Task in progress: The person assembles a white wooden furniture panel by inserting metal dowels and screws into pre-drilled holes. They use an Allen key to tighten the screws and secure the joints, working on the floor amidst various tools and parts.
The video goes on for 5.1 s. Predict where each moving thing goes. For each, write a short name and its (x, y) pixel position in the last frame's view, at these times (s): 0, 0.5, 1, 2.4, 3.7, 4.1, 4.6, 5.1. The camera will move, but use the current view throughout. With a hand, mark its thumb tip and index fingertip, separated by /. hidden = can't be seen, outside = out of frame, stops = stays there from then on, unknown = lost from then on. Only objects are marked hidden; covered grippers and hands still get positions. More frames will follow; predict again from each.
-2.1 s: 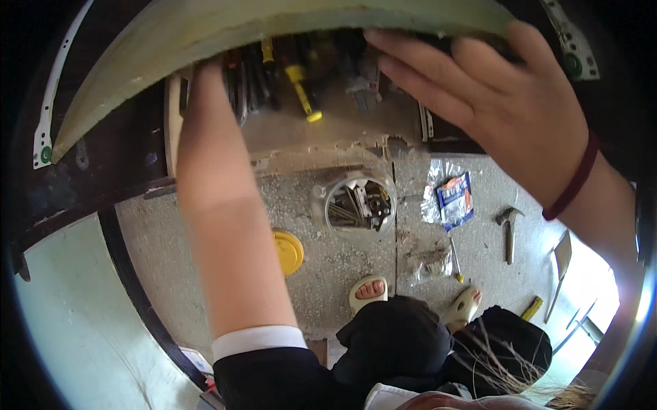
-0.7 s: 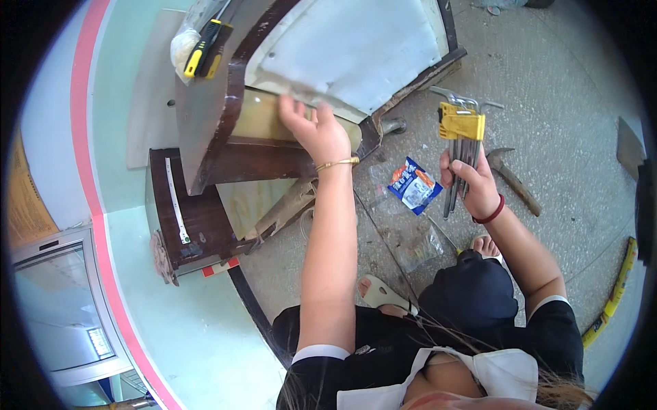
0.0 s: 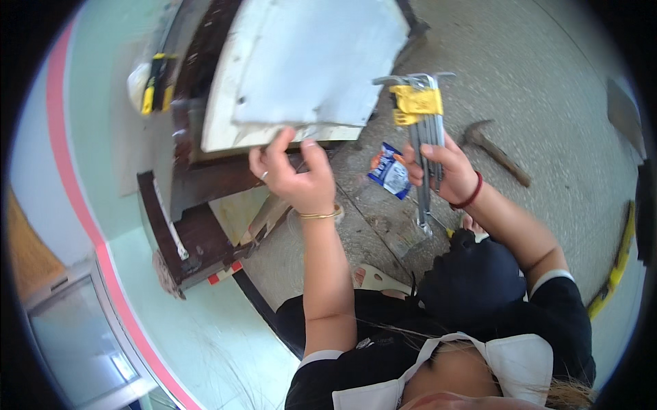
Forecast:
hex key set in yellow holder: (422, 123) (411, 149) (391, 180) (386, 165) (381, 178) (381, 148) (371, 150) (369, 148)
white cabinet door panel: (303, 67) (332, 73) (313, 86) (313, 108) (308, 94) stops
left hand: (300, 143)/(286, 133) (317, 184)/(314, 162) (350, 197)/(337, 177) (324, 166)/(312, 151) (346, 172)/(338, 174) (320, 175)/(325, 166) (320, 174)/(336, 171) (318, 168)/(332, 165)
right hand: (422, 149)/(411, 128) (442, 151)/(396, 150) (420, 191)/(394, 180) (370, 186)/(375, 157) (381, 187)/(371, 164) (383, 177)/(365, 152) (371, 183)/(356, 157) (364, 174)/(353, 150)

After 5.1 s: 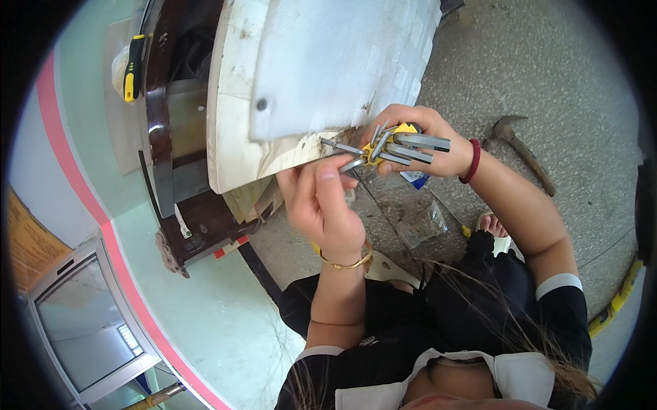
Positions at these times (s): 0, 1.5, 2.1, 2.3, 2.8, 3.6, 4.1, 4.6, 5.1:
hex key set in yellow holder: (395, 146) (526, 102) (502, 133) stops
long silver Allen key: hidden (378, 141) (357, 131) (360, 128) (371, 208) (356, 165) (396, 97) (385, 82) (382, 201)
white cabinet door panel: (318, 72) (334, 58) (334, 70) (334, 69) (331, 82) (325, 62) (338, 47) (333, 58) (331, 57)
metal hex screw: (327, 141) (327, 141) (334, 138) (336, 137) (334, 141) (331, 145) (350, 133) (338, 140) (339, 138)
left hand: (329, 163)/(347, 159) (346, 138)/(362, 148) (334, 139)/(315, 133) (338, 135)/(321, 132) (358, 175)/(320, 136) (389, 198)/(325, 133) (347, 143)/(329, 127) (345, 142)/(329, 125) (366, 162)/(329, 125)
right hand: (385, 170)/(374, 141) (484, 117)/(477, 102) (388, 141)/(374, 133) (383, 139)/(377, 132) (374, 128)/(367, 145) (372, 146)/(373, 135) (378, 130)/(393, 128) (390, 131)/(377, 120) (379, 124)/(376, 137)

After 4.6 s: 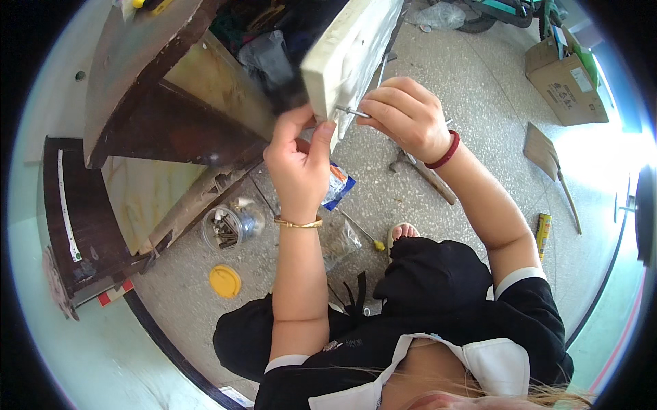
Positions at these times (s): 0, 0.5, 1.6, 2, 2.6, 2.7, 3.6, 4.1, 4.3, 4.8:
long silver Allen key: (380, 80) (350, 180) (377, 72) (380, 67) (353, 162) (349, 165) (380, 70) (366, 109) (357, 157) (353, 174)
left hand: (331, 120)/(317, 106) (345, 140)/(318, 105) (336, 128)/(317, 105) (332, 126)/(319, 103) (333, 138)/(319, 102) (340, 145)/(319, 101) (348, 145)/(321, 101) (339, 142)/(322, 102) (329, 145)/(319, 101) (328, 129)/(329, 96)
right hand: (366, 119)/(368, 104) (363, 110)/(353, 123) (364, 104)/(370, 108) (368, 113)/(369, 97) (363, 109)/(356, 116) (365, 116)/(354, 113) (372, 95)/(363, 110) (371, 114)/(375, 103) (369, 110)/(366, 103) (371, 129)/(364, 109)

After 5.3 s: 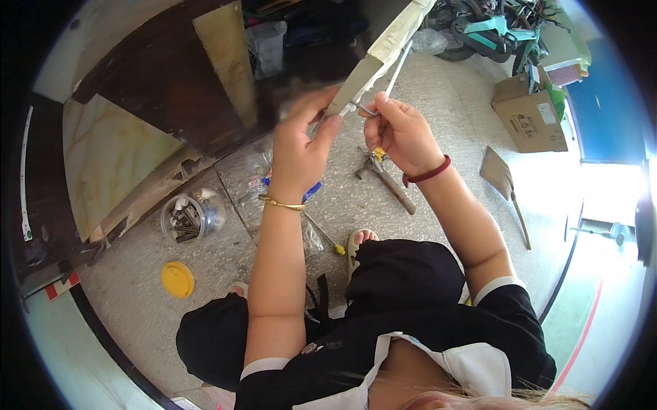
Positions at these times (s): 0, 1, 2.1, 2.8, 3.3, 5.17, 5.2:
long silver Allen key: (396, 74) (354, 160) (374, 108) (390, 163) (364, 105) (397, 125) (396, 126)
left hand: (337, 116)/(338, 89) (339, 119)/(339, 92) (344, 114)/(338, 92) (342, 113)/(337, 92) (346, 122)/(335, 93) (361, 166)/(336, 94) (360, 160)/(336, 94)
right hand: (379, 98)/(368, 104) (372, 137)/(369, 108) (368, 113)/(376, 94) (383, 132)/(370, 116) (367, 114)/(374, 107) (373, 117)/(375, 110) (377, 107)/(375, 111)

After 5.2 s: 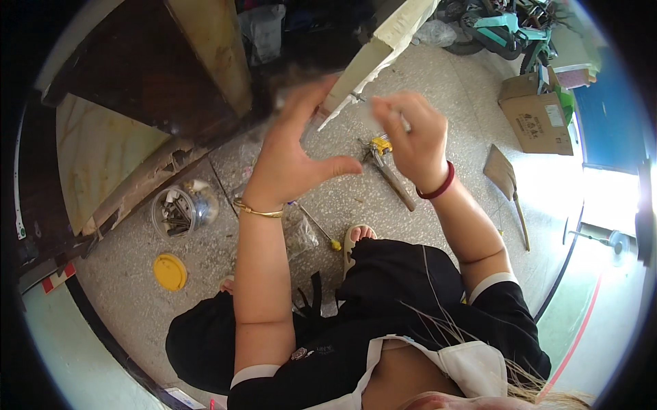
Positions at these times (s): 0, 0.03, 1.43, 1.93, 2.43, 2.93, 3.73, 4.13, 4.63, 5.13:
long silver Allen key: (402, 120) (401, 121) (341, 157) (384, 83) (359, 104) (332, 146) (314, 174) (333, 174) (437, 106) (413, 76)
white cabinet door panel: (382, 46) (383, 44) (385, 31) (382, 35) (377, 35) (375, 35) (337, 69) (337, 61) (348, 62) (348, 51)
left hand: (360, 164)/(335, 83) (359, 157)/(335, 83) (333, 109)/(329, 86) (334, 109)/(327, 88) (331, 110)/(322, 94) (329, 110)/(322, 92) (324, 114)/(317, 84) (324, 114)/(315, 83) (340, 116)/(321, 88) (348, 119)/(320, 89)
right hand: (376, 110)/(378, 102) (381, 99)/(378, 103) (364, 134)/(367, 100) (373, 88)/(363, 116) (358, 111)/(371, 107) (363, 131)/(346, 139) (332, 194)/(329, 187) (339, 194)/(342, 190) (424, 117)/(411, 109) (395, 100)/(385, 95)

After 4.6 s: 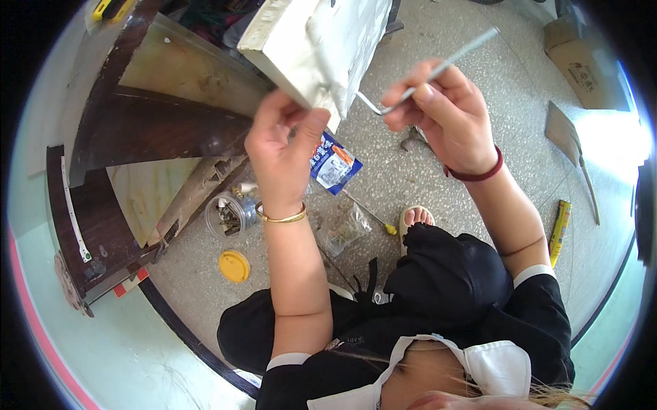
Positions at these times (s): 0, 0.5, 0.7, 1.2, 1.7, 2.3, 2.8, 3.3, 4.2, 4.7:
long silver Allen key: (436, 72) (389, 44) (348, 39) (307, 48) (340, 169) (318, 187) (324, 188) (396, 38) (366, 36) (331, 158)
white cabinet door panel: (320, 51) (316, 40) (310, 38) (317, 32) (322, 36) (330, 24) (342, 11) (330, 18) (313, 29) (311, 37)
metal hex screw: (328, 88) (328, 88) (323, 89) (321, 87) (319, 86) (319, 89) (327, 92) (324, 93) (314, 95) (313, 97)
left hand: (327, 112)/(304, 87) (337, 114)/(305, 88) (338, 114)/(303, 88) (336, 101)/(298, 89) (332, 91)/(305, 88) (330, 94)/(305, 91) (333, 100)/(309, 99) (337, 100)/(304, 96) (325, 94)/(296, 86) (313, 125)/(292, 93)
right hand: (424, 89)/(405, 83) (375, 80)/(364, 77) (362, 85)/(352, 83) (346, 106)/(332, 88) (367, 130)/(342, 115) (362, 142)/(340, 131) (361, 146)/(339, 137) (374, 76)/(362, 66) (355, 87)/(363, 43) (344, 107)/(329, 125)

